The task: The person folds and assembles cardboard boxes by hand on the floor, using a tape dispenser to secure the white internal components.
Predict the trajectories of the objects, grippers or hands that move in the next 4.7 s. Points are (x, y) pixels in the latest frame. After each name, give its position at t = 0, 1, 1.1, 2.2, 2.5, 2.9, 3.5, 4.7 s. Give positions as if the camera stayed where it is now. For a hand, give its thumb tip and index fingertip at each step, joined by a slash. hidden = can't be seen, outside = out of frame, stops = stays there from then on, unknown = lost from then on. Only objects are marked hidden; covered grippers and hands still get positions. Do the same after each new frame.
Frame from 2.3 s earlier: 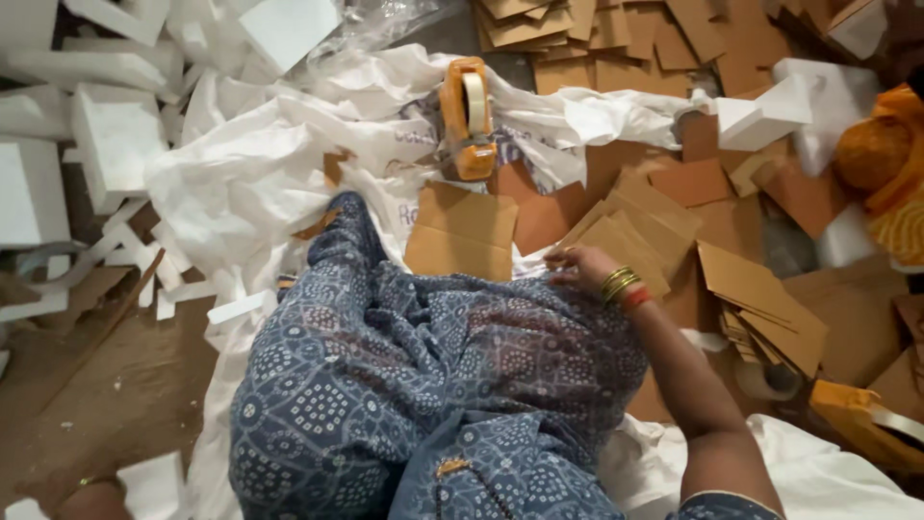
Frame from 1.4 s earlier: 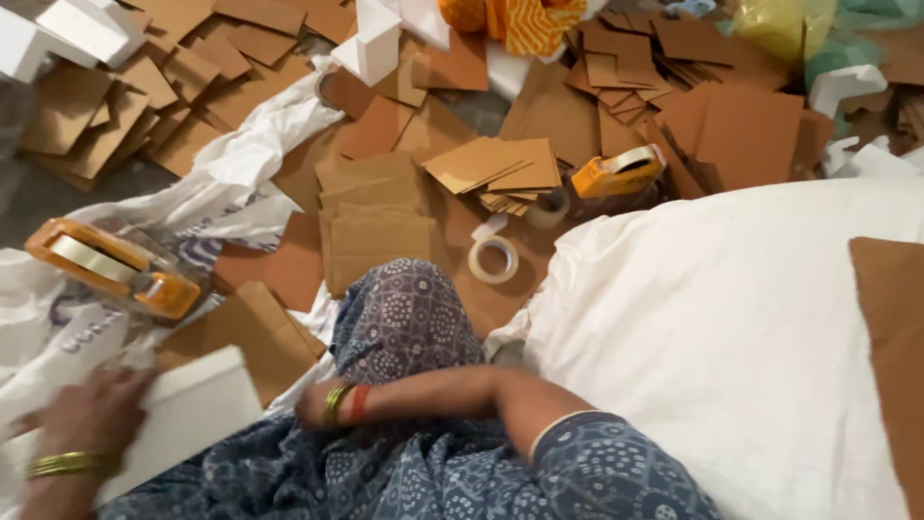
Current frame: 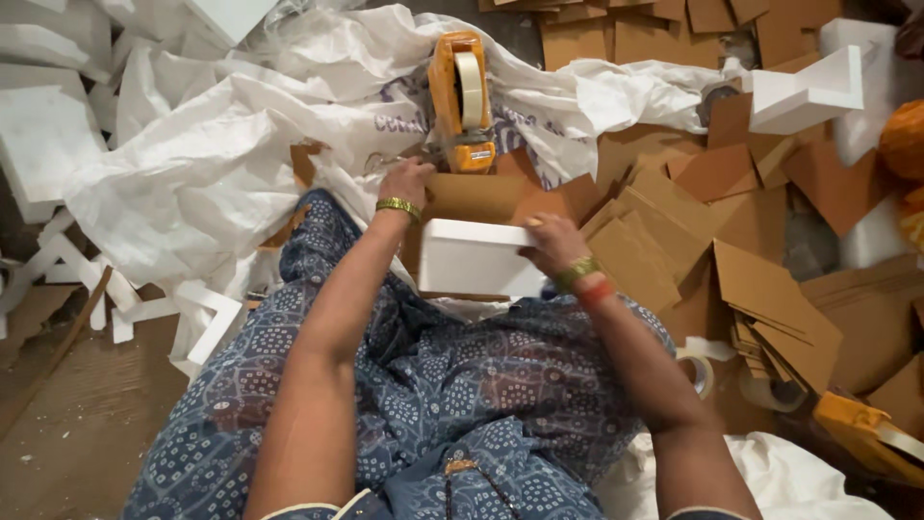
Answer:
white foam corner piece: (476, 257) (485, 229) (487, 227) (481, 229) (466, 220) (474, 235) (481, 208) (475, 209)
brown creased cardboard sheet: (474, 199) (460, 185) (461, 183) (455, 183) (463, 188) (471, 191) (473, 188) hidden
brown folded cardboard sheet: (630, 260) (630, 260) (630, 260) (618, 247) (513, 261) (500, 288) (468, 254) (467, 246)
left hand: (424, 185)/(431, 174) (456, 215)/(454, 196) (455, 215)/(454, 197) (446, 214)/(448, 198) (445, 220)/(446, 205) (444, 223)/(444, 208) (460, 246)/(455, 201) (463, 206)/(464, 205)
right hand: (522, 250)/(526, 230) (623, 272)/(652, 230) (622, 289)/(648, 243) (633, 261)/(645, 249) (536, 237)/(536, 229) (540, 274)/(532, 273) (484, 228)/(481, 217) (499, 193)/(500, 176)

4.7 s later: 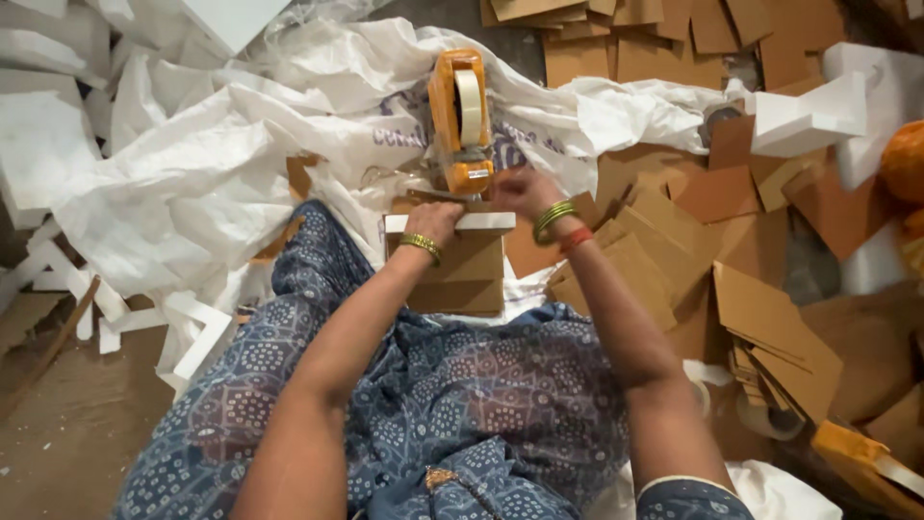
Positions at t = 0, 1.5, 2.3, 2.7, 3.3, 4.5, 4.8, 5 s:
white foam corner piece: (469, 221) (470, 215) (470, 223) (472, 218) (473, 224) (509, 215) stops
right hand: (494, 205)/(495, 189) (491, 239)/(496, 242) (484, 178)/(487, 184) (485, 193)/(485, 195) (497, 232)/(502, 218) (481, 229)/(479, 231) (473, 242)/(471, 243) (476, 240)/(471, 237)

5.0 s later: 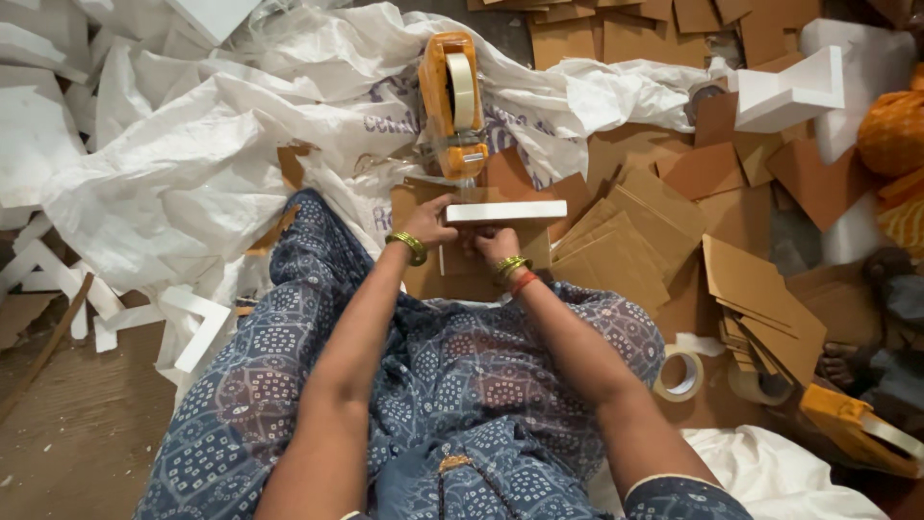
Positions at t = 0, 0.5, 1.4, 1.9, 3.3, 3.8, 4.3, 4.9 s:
white foam corner piece: (505, 211) (494, 211) (496, 214) (495, 227) (501, 173) (474, 202) (459, 204) (462, 204)
brown folded cardboard sheet: (462, 251) (489, 250) (494, 249) (492, 260) (505, 225) (475, 241) (464, 240) (462, 241)
left hand: (457, 228)/(462, 204) (471, 227)/(460, 208) (480, 230)/(472, 208) (462, 239)/(463, 222) (480, 213)/(456, 186) (459, 216)/(467, 190) (448, 216)/(458, 191) (449, 219)/(455, 198)
right hand: (473, 237)/(467, 233) (491, 195)/(504, 193) (473, 172)/(471, 174) (467, 201)/(479, 202) (537, 218)/(540, 197) (543, 225)/(552, 218) (466, 134)/(472, 142) (497, 208)/(495, 213)

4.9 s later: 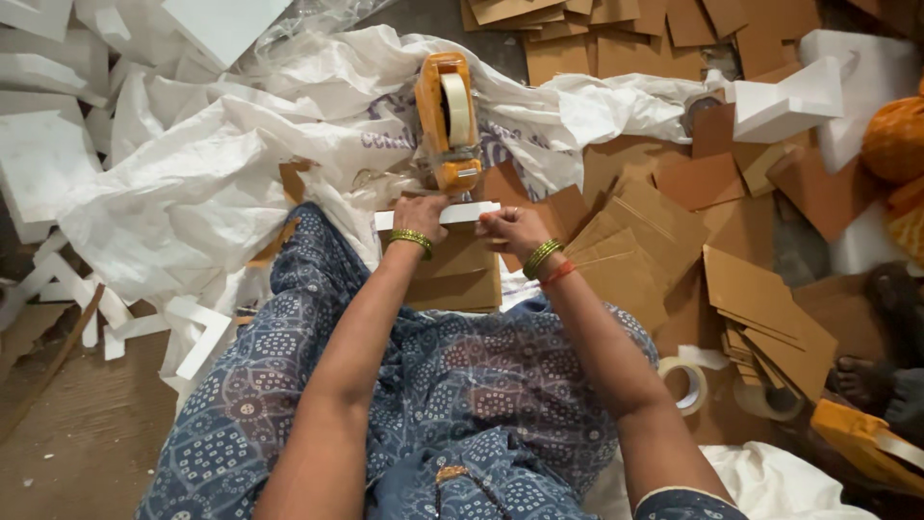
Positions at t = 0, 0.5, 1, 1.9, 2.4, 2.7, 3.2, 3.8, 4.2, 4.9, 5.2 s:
white foam corner piece: (453, 214) (455, 214) (457, 217) (460, 225) (464, 230) (464, 228) (463, 229) (453, 231) (457, 224) (483, 223) (501, 217)
brown folded cardboard sheet: (453, 250) (454, 250) (456, 257) (465, 261) (467, 264) (464, 260) (463, 262) (427, 266) (442, 261) (486, 258) (466, 260)
left hand: (441, 228)/(447, 208) (440, 223)/(449, 207) (438, 227)/(450, 207) (439, 238)/(455, 213) (446, 240)/(461, 218) (445, 238)/(460, 219) (445, 234)/(461, 220) (401, 244)/(404, 229) (421, 239)/(421, 215) (463, 240)/(459, 223) (463, 234)/(458, 217)
right hand: (486, 217)/(485, 222) (486, 238)/(488, 239) (482, 229)/(501, 226) (468, 175)/(471, 183) (475, 193)/(472, 192) (482, 223)/(476, 216) (489, 233)/(491, 209) (453, 285)/(433, 273) (468, 269)/(462, 261) (465, 152)/(469, 164) (475, 241)/(472, 245)

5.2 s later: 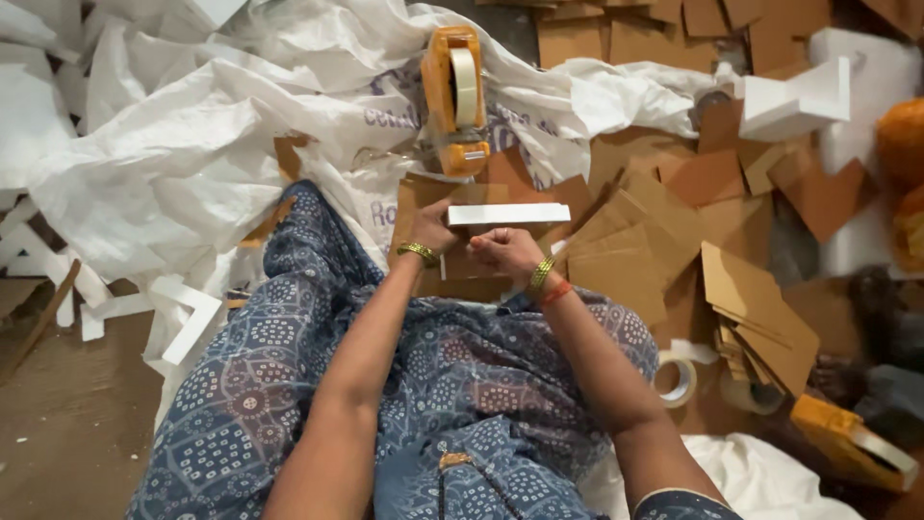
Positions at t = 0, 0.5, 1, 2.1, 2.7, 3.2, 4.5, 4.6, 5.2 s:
white foam corner piece: (507, 214) (508, 222) (495, 221) (516, 226) (502, 225) (429, 223) hidden hidden hidden
white foam corner piece: (26, 116) (26, 116) (26, 116) (26, 116) (26, 116) (26, 116) (383, 223) (475, 253) (476, 248)
brown folded cardboard sheet: (469, 257) (469, 264) (486, 260) (494, 260) (501, 260) (465, 280) hidden hidden hidden
left hand: (467, 230)/(463, 212) (459, 239)/(463, 212) (474, 235)/(464, 216) (475, 233)/(461, 204) (446, 231)/(455, 217) (127, 197)/(134, 183) (323, 255)/(395, 193) (412, 278)/(494, 222) (397, 237)/(406, 201)
right hand: (480, 239)/(477, 242) (470, 243)/(466, 240) (492, 231)/(502, 227) (465, 195)/(479, 186) (528, 243)/(531, 208) (473, 275)/(463, 235) (554, 242)/(556, 206) (564, 252)/(566, 194) (515, 298)/(516, 262)

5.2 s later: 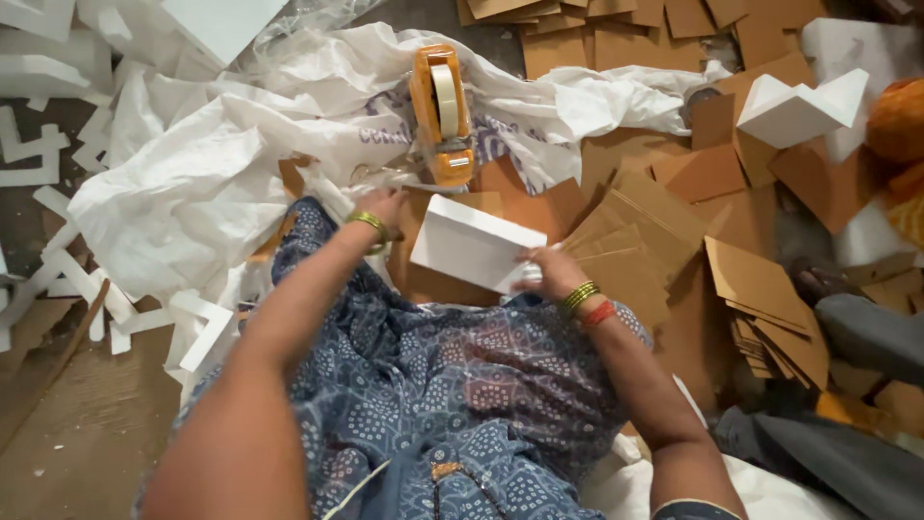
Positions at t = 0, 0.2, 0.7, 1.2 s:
white foam corner piece: (476, 246) (483, 244) (477, 278) (486, 242)
brown creased cardboard sheet: (430, 274) (430, 274) (430, 274) (428, 210)
left hand: (400, 240)/(407, 204) (415, 253)/(421, 204) (418, 240)/(419, 200) (406, 202)/(413, 185)
right hand: (516, 293)/(516, 257) (523, 263)/(527, 213) (521, 273)/(518, 236) (533, 248)/(544, 218)

